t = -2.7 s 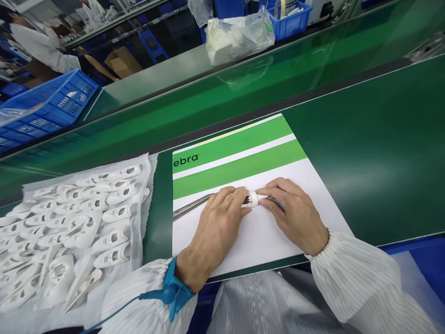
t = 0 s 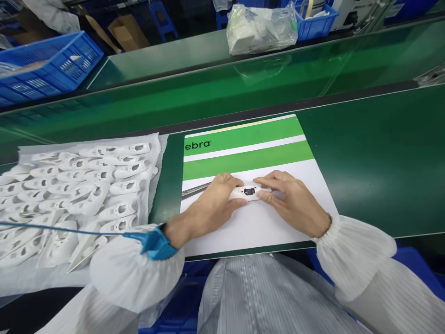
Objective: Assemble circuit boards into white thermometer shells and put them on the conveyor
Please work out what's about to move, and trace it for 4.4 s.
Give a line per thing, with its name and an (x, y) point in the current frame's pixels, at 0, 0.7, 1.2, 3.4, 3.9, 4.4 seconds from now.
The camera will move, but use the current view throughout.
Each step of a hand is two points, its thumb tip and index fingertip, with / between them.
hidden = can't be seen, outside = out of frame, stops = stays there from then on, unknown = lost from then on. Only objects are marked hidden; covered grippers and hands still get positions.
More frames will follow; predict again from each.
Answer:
white thermometer body with green circuit board: (256, 193) (240, 167) (249, 192) (236, 75) stops
white thermometer cover shell with display window: (247, 192) (237, 162) (237, 191) (232, 72) stops
left hand: (242, 199)/(244, 189) (257, 180)/(255, 180) (250, 191)/(250, 187) (222, 150)/(224, 147) (218, 147)/(221, 150) (218, 146)/(221, 148)
right hand: (257, 191)/(251, 185) (252, 197)/(248, 191) (268, 189)/(262, 186) unknown

